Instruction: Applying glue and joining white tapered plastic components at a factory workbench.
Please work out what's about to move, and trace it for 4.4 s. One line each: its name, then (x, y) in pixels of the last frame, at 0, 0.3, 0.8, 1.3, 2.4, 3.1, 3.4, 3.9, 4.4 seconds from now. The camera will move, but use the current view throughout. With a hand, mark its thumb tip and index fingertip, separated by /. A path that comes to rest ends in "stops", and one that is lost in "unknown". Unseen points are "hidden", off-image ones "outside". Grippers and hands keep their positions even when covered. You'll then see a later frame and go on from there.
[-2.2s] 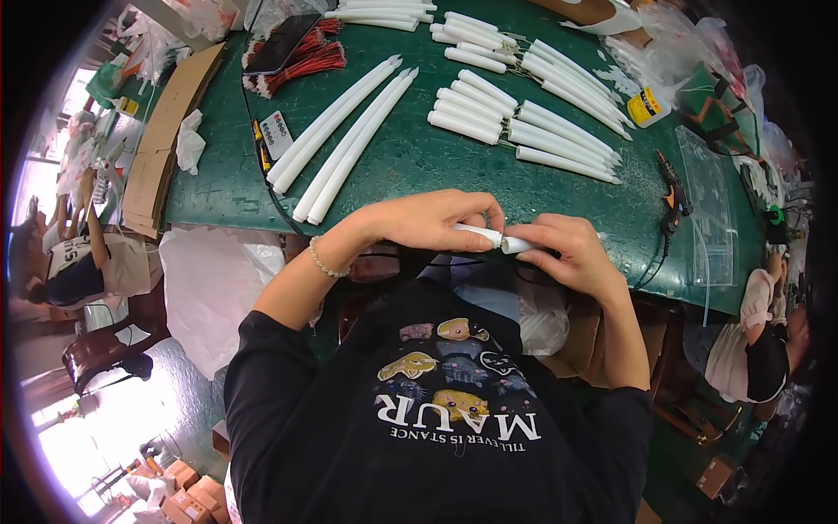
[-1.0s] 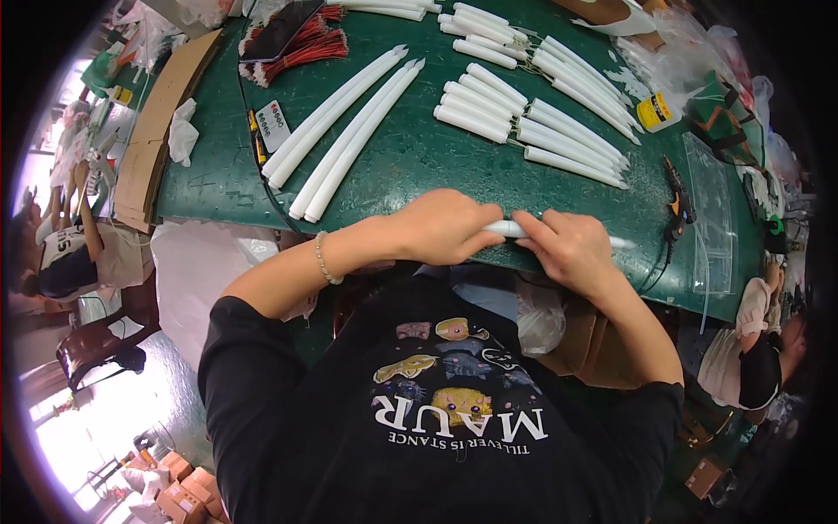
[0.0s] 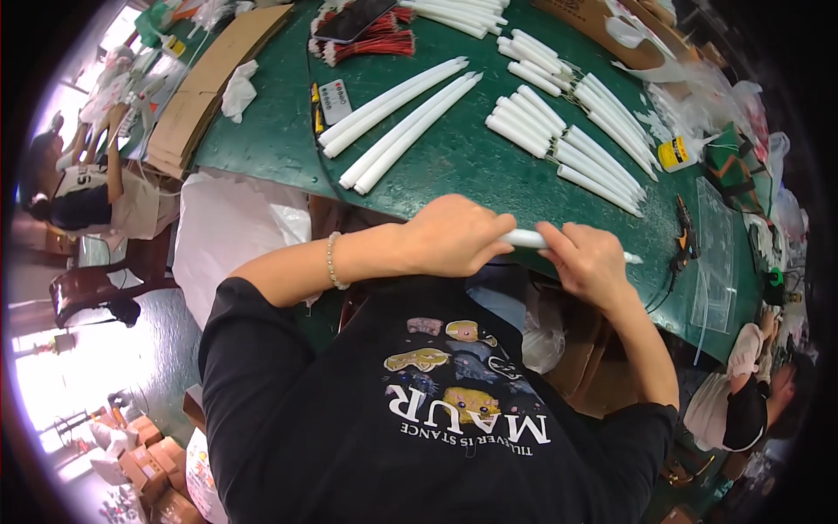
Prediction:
white tapered plastic candle: (526, 238) (514, 227) (508, 239) (508, 241) (395, 109) stops
white tapered plastic candle: (559, 168) (559, 168) (559, 168) (559, 168) (559, 168) (557, 171) (568, 200) (564, 208) (559, 203)
white tapered plastic candle: (555, 153) (555, 153) (555, 153) (555, 153) (555, 153) (556, 158) (563, 187) (563, 188) (556, 181)
white tapered plastic candle: (558, 143) (558, 143) (558, 143) (558, 143) (558, 143) (559, 149) (564, 175) (565, 175) (559, 169)
white tapered plastic candle: (564, 135) (564, 135) (564, 135) (564, 135) (564, 135) (563, 140) (565, 162) (568, 163) (562, 158)
white tapered plastic candle: (570, 128) (570, 128) (570, 128) (570, 128) (570, 128) (566, 133) (566, 147) (570, 152) (564, 147)
left hand: (498, 251)/(497, 232) (489, 244)/(480, 224) (478, 252)/(484, 229) (480, 259)/(476, 239) (425, 147)/(432, 124) (541, 126)/(541, 114) (542, 142)/(540, 128) (541, 146)/(541, 126) (524, 133)/(524, 115)
right hand: (545, 253)/(540, 228) (533, 242)/(525, 215) (521, 253)/(514, 226) (523, 258)/(510, 232) (585, 198)/(590, 173) (570, 186)/(577, 140) (574, 203)/(578, 153) (583, 211)/(594, 159) (667, 152)/(682, 159)

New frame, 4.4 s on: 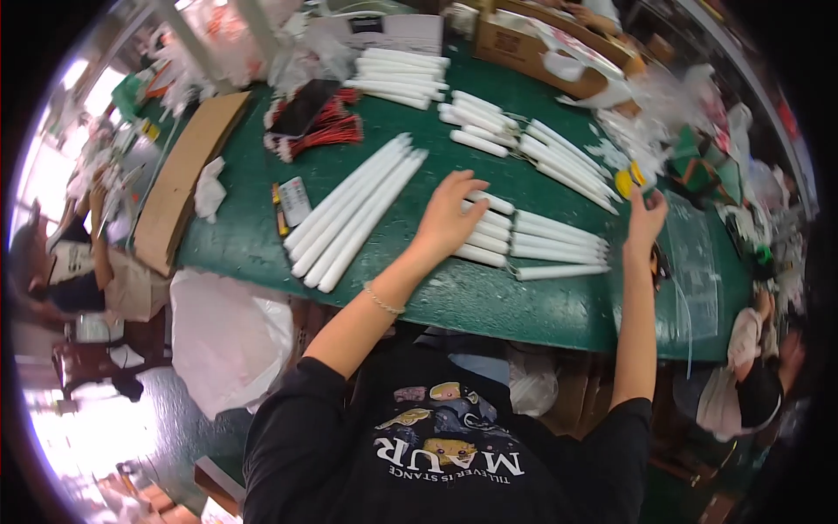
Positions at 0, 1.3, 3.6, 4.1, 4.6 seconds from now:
glue bottle with yellow label: (634, 179) (600, 336) (553, 352) (552, 351) (555, 339)
left hand: (482, 205)/(480, 186) (507, 245)/(501, 234) (473, 265)/(484, 248) unknown
right hand: (631, 183)/(648, 185) (602, 348)/(606, 324) (541, 377)/(579, 356) (541, 375)/(580, 353) (541, 362)/(579, 341)

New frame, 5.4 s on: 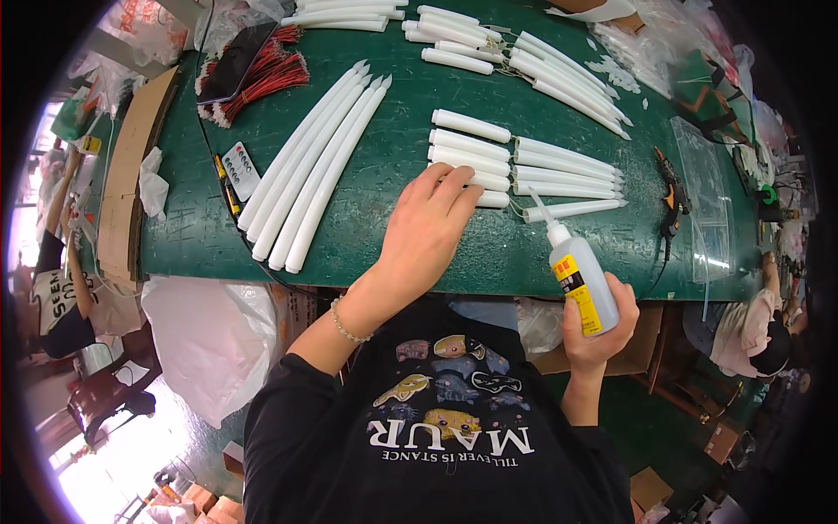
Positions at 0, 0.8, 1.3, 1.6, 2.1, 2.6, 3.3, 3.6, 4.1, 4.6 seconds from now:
glue bottle with yellow label: (583, 284) (586, 259) (580, 245) (624, 239) (690, 140) (676, 120) (694, 141) stops
white tapered plastic candle: (525, 212) (525, 212) (525, 212) (525, 212) (525, 212) (525, 212) (524, 216) (530, 233) (531, 254) (531, 284)
right hand: (563, 301)/(608, 276) (571, 273)/(612, 251) (567, 259)/(606, 237) (623, 252)/(645, 234) (684, 137)/(679, 125) (672, 121)/(678, 118) (541, 225)/(546, 205) (547, 241)/(552, 222) (552, 266)/(548, 245) (551, 294)/(539, 273)

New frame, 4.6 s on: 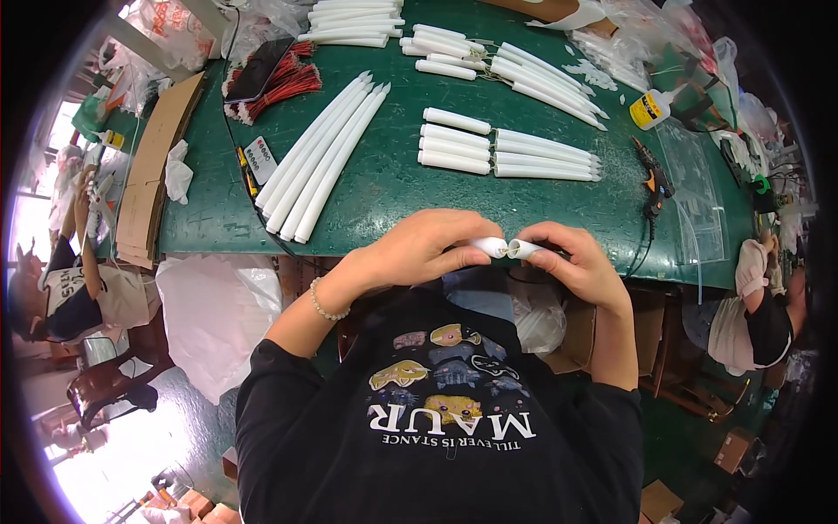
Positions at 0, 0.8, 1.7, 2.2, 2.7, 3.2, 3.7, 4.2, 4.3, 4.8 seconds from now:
white tapered plastic candle: (511, 248) (510, 254) (510, 264) (506, 264) (508, 264) (505, 265) (500, 259) (505, 253) stops
left hand: (482, 259)/(494, 237) (484, 268)/(493, 241) (481, 275)/(496, 252) (478, 279)/(497, 259) (479, 277)/(503, 253) (475, 280)/(496, 256) (482, 271)/(482, 249) (477, 260)/(481, 240) (477, 258)/(481, 240) (474, 250)/(471, 245)
right hand: (530, 257)/(519, 240) (529, 262)/(516, 253) (527, 271)/(514, 259) (522, 272)/(511, 259) (522, 270)/(510, 258) (517, 274)/(507, 261) (518, 272)/(511, 255) (521, 265)/(509, 253) (521, 264)/(509, 252) unknown

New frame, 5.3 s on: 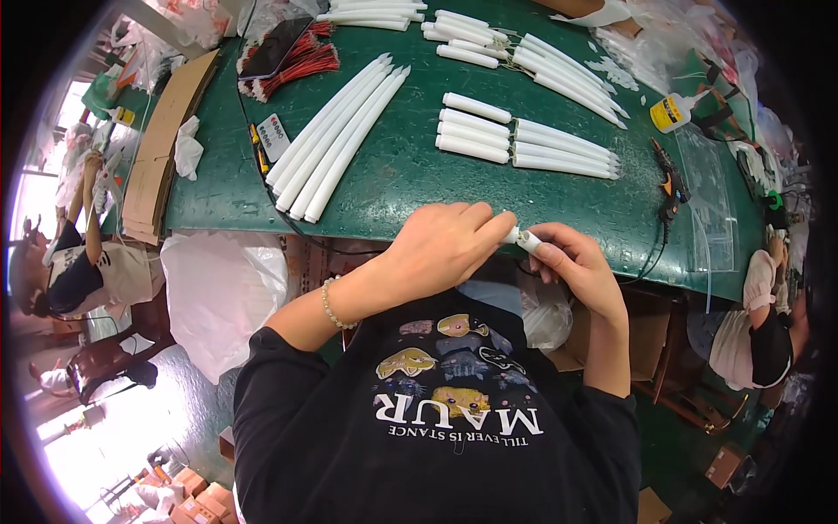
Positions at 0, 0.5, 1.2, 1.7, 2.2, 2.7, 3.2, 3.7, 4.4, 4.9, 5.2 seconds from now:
white tapered plastic candle: (522, 238) (531, 244) (528, 249) (522, 254) (516, 258) (511, 248) (514, 243) (529, 242) (518, 242) (509, 227) (510, 228)
left hand: (490, 246)/(507, 223) (498, 249)/(527, 225) (495, 258)/(520, 238) (492, 266)/(508, 243) (492, 263)/(499, 242) (488, 253)/(495, 234) (485, 252)/(498, 232) (503, 253)/(510, 229) (494, 253)/(498, 233) (489, 241)/(483, 221) (491, 242)/(483, 223)
right hand: (538, 246)/(523, 238) (541, 246)/(524, 241) (536, 252)/(520, 244) (532, 265)/(524, 247) (528, 274)/(522, 249) (521, 264)/(517, 238) (523, 258)/(517, 236) (539, 256)/(526, 239) (525, 261)/(522, 237) (519, 239)/(522, 223) (516, 241)/(520, 222)

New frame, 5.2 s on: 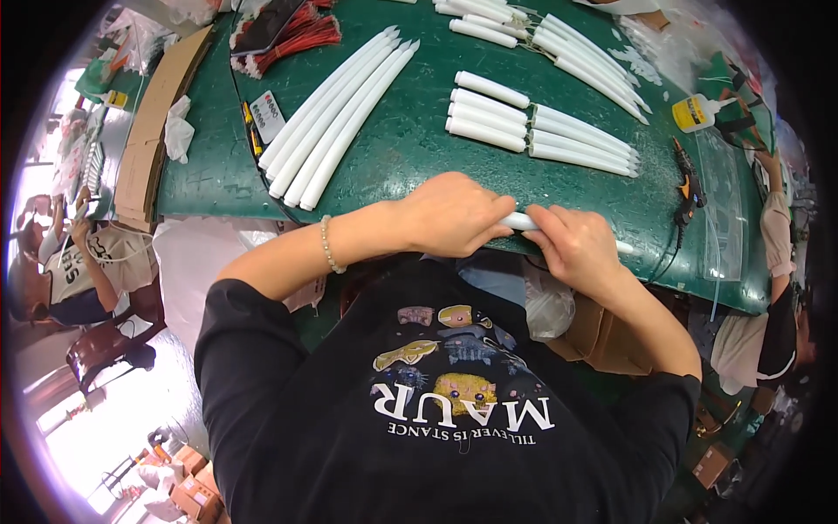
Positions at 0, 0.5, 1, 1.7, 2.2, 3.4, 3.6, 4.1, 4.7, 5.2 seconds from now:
white tapered plastic candle: (521, 221) (518, 210) (493, 220) (315, 112) stops
white tapered plastic candle: (530, 149) (530, 149) (530, 149) (530, 149) (530, 157) (522, 197) (521, 193) (516, 197) (512, 219) (469, 187)
left hand: (500, 236)/(493, 215) (487, 227)/(483, 202) (455, 243)/(457, 219) (312, 146)/(304, 125) (487, 158)/(483, 137) (500, 210)/(485, 193) (502, 209)/(489, 192) (482, 213)/(472, 192) (481, 234)/(473, 215) (433, 216)/(427, 192)
right hand: (528, 235)/(533, 216) (532, 222)/(532, 196) (512, 237)/(505, 212) (559, 188)/(561, 166) (543, 168)/(553, 149) (533, 213)/(532, 190) (536, 209)/(532, 186) (539, 211)/(536, 184) (532, 230)/(527, 207) (507, 210)/(486, 175)

